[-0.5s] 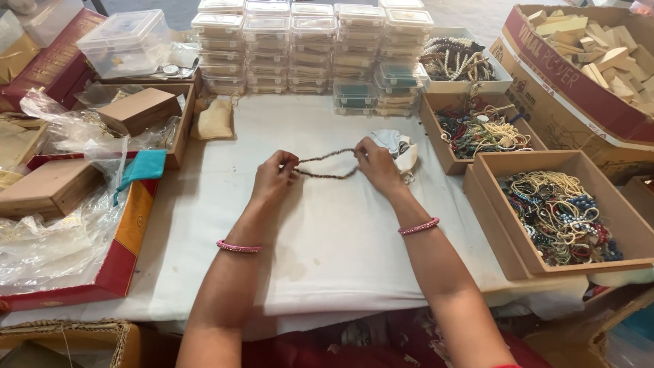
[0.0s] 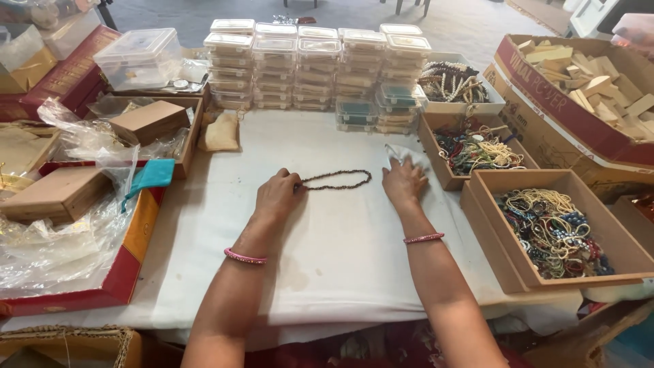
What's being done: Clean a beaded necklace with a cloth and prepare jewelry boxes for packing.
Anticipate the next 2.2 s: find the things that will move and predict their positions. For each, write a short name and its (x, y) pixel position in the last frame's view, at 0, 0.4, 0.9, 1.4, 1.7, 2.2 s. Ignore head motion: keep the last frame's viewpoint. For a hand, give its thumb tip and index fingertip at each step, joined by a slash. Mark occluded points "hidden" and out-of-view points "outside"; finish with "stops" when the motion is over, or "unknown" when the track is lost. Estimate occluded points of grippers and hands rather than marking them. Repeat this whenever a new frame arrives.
small white cleaning cloth: (408, 162) (317, 175) (373, 164) (321, 178) (400, 169) (413, 180)
left hand: (305, 188)/(300, 185) (301, 186)/(296, 181) (296, 188)/(300, 186) (300, 187)/(296, 183) (299, 188)/(295, 185) (320, 173)/(322, 173)
right hand: (385, 169)/(394, 156) (331, 188)/(310, 179) (372, 178)/(367, 176) (334, 195)/(313, 187) (392, 177)/(391, 176) (330, 186)/(327, 170)

